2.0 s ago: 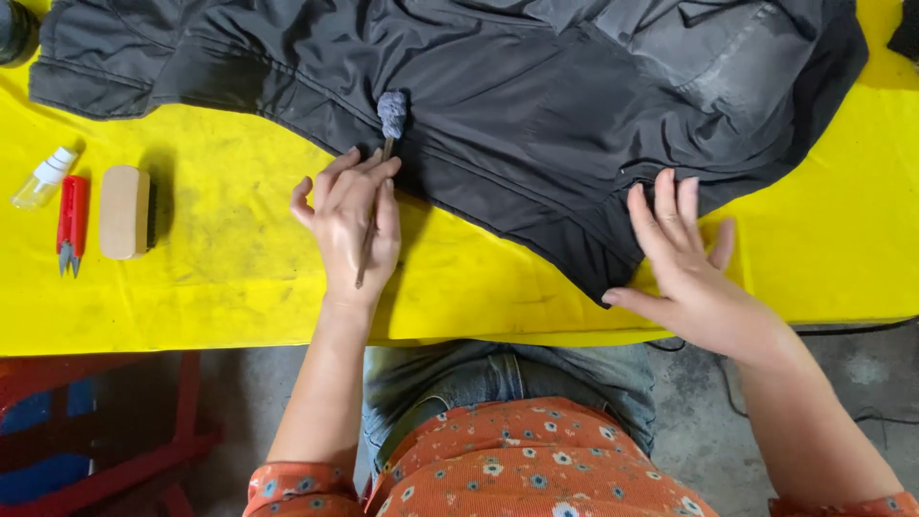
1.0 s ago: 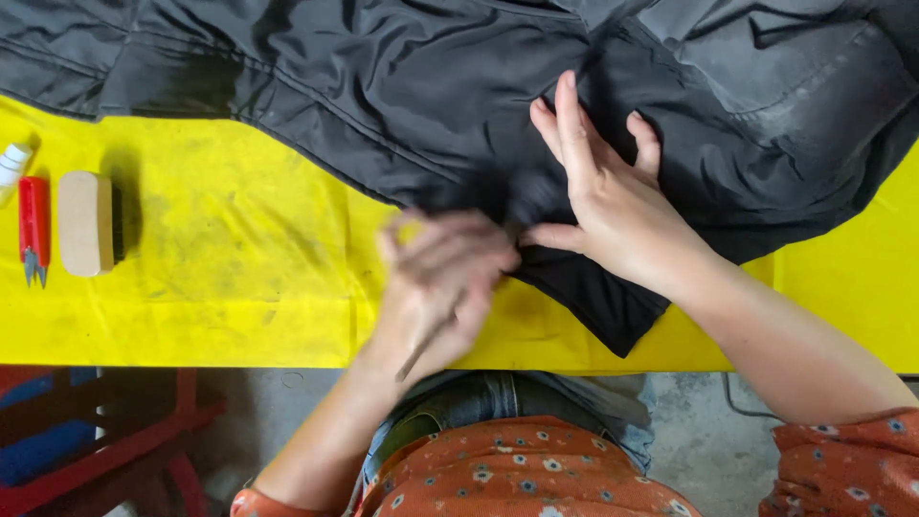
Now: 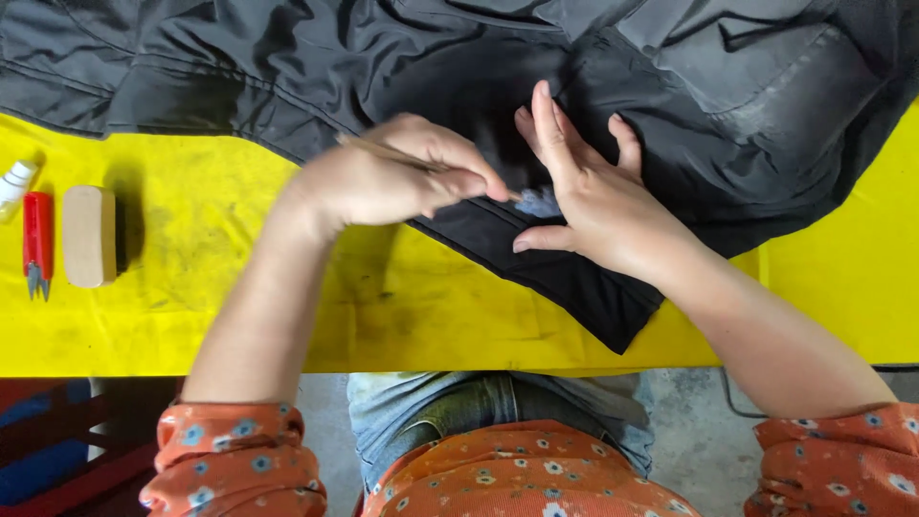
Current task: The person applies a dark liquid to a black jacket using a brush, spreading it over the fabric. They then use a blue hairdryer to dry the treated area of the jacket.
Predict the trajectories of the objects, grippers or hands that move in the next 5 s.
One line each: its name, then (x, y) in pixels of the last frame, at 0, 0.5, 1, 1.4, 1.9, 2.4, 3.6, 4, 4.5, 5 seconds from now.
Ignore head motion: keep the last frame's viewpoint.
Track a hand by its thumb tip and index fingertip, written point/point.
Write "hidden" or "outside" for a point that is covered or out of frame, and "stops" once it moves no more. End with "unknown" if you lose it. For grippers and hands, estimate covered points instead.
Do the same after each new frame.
wooden stick brush with cloth tip: (459, 175) (413, 154) (453, 172) (423, 150) (403, 151) (466, 172) (367, 211) (342, 198) (373, 217) (392, 231)
left hand: (476, 180)/(497, 195) (444, 168)/(467, 183) (471, 183)/(491, 201) (458, 173)/(477, 189) (439, 171)/(458, 186) (479, 178)/(496, 200) (369, 238)/(399, 229) (342, 219)/(363, 199) (381, 236)/(381, 205) (412, 255)/(414, 225)
right hand: (521, 252)/(541, 96) (516, 253)/(534, 98) (517, 254)/(536, 97) (518, 254)/(541, 96) (517, 255)/(535, 95) (517, 257)/(538, 96) (516, 249)/(556, 90) (512, 247)/(559, 90) (558, 171)/(596, 63) (558, 186)/(550, 108)

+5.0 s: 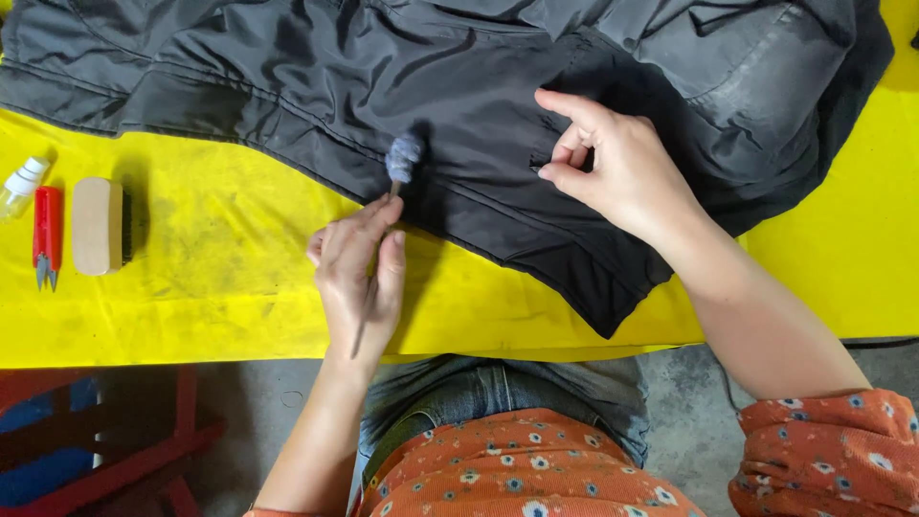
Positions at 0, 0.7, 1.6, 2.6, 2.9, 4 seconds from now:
wooden stick brush with cloth tip: (386, 215) (459, 222) (507, 221) (469, 211) (496, 229) (578, 278)
left hand: (406, 238)/(408, 210) (460, 237)/(479, 222) (516, 257)/(529, 237) (496, 251)/(506, 240) (504, 271)/(514, 249) (565, 306)/(583, 285)
right hand: (547, 174)/(536, 99) (548, 168)/(537, 127) (557, 157)/(554, 92) (554, 157)/(558, 86) stops

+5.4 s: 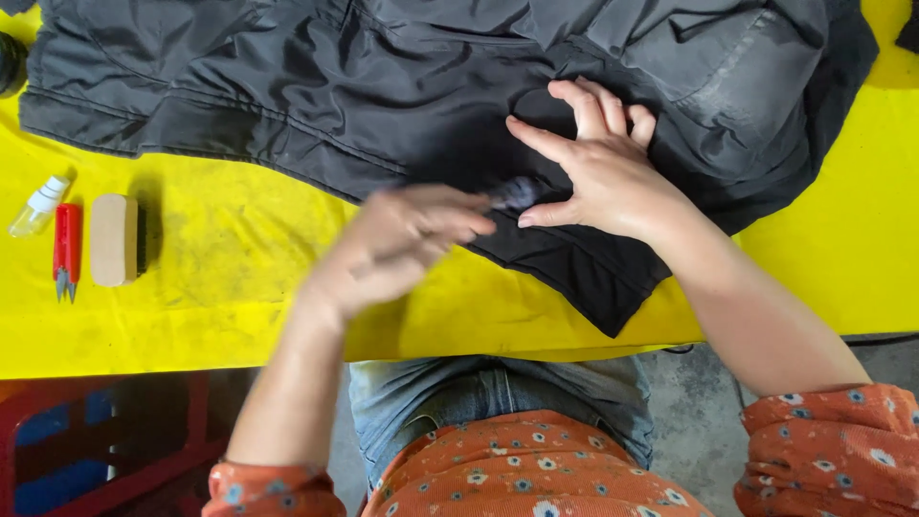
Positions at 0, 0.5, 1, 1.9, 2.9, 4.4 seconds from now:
wooden stick brush with cloth tip: (467, 215) (411, 178) (396, 171) (445, 192) (354, 152) (528, 124)
black jacket: (503, 103) (503, 103) (503, 103) (542, 98) (474, 84) (485, 66)
left hand: (444, 242)/(490, 233) (428, 189)/(449, 194) (412, 184)/(435, 189) (454, 229)/(472, 214) (365, 168)/(376, 149) (528, 143)/(536, 123)
right hand: (525, 225)/(509, 128) (526, 226)/(508, 128) (520, 228)/(506, 126) (798, 12)/outside (573, 47)/(533, 54) (554, 14)/outside

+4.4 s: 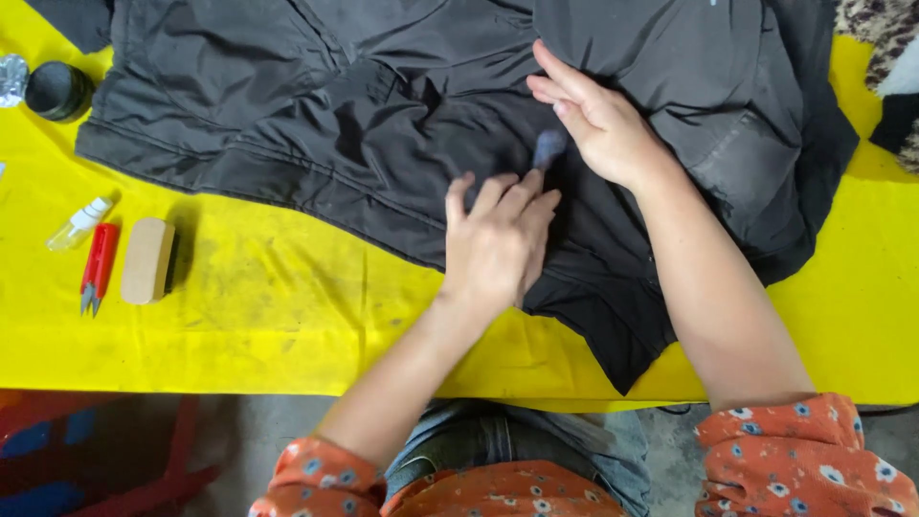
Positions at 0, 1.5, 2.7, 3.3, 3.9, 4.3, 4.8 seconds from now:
wooden stick brush with cloth tip: (534, 187) (485, 219) (514, 222) (519, 166) (387, 178) (513, 177) (408, 168)
left hand: (533, 203)/(541, 186) (492, 240)/(509, 219) (523, 224)/(518, 227) (524, 204)/(524, 202) (400, 200)/(415, 189) (520, 212)/(529, 197) (418, 193)/(431, 178)
right hand: (561, 97)/(539, 47) (530, 207)/(522, 64) (528, 218)/(536, 67) (537, 208)/(535, 67) (545, 214)/(539, 63) (541, 211)/(540, 67) (541, 186)/(540, 59)

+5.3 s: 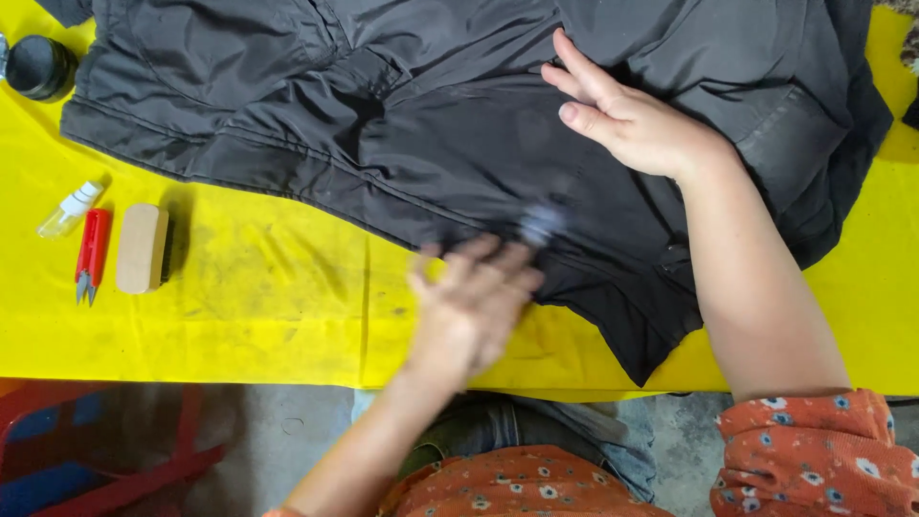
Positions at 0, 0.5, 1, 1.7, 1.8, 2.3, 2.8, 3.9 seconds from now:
wooden stick brush with cloth tip: (520, 258) (556, 258) (593, 305) (205, 279) (202, 283) (218, 279) (593, 323) (505, 189)
black jacket: (495, 129) (495, 129) (495, 129) (495, 129) (495, 129) (495, 129) (521, 131) (485, 143)
left hand: (524, 302)/(535, 278) (535, 295)/(556, 272) (589, 341)/(594, 318) (203, 292)/(201, 268) (202, 291)/(203, 269) (212, 290)/(227, 266) (579, 336)/(600, 325) (513, 207)/(527, 192)
right hand: (565, 110)/(556, 35) (566, 102)/(557, 35) (564, 103)/(554, 37) (441, 144)/(418, 91) (386, 165)/(354, 131) (529, 101)/(509, 89) (627, 363)/(721, 270) (769, 264)/(844, 222)

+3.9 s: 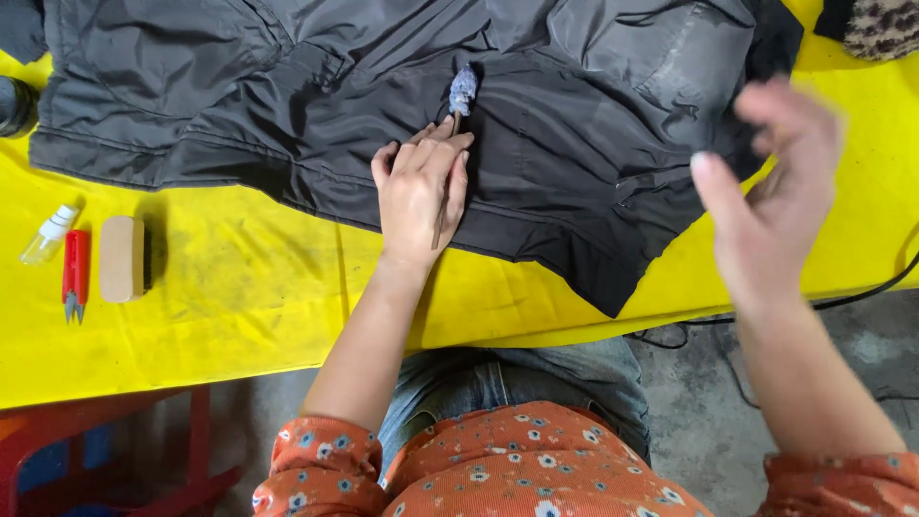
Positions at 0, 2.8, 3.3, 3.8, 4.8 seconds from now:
wooden stick brush with cloth tip: (452, 139) (414, 272) (330, 310) (176, 340) (194, 326)
blue hairdryer: hidden hidden hidden (866, 185) (516, 86)
left hand: (462, 155)/(473, 140) (423, 305)/(435, 273) (341, 328)/(353, 305) (187, 351)/(196, 324) (207, 338)/(214, 315)

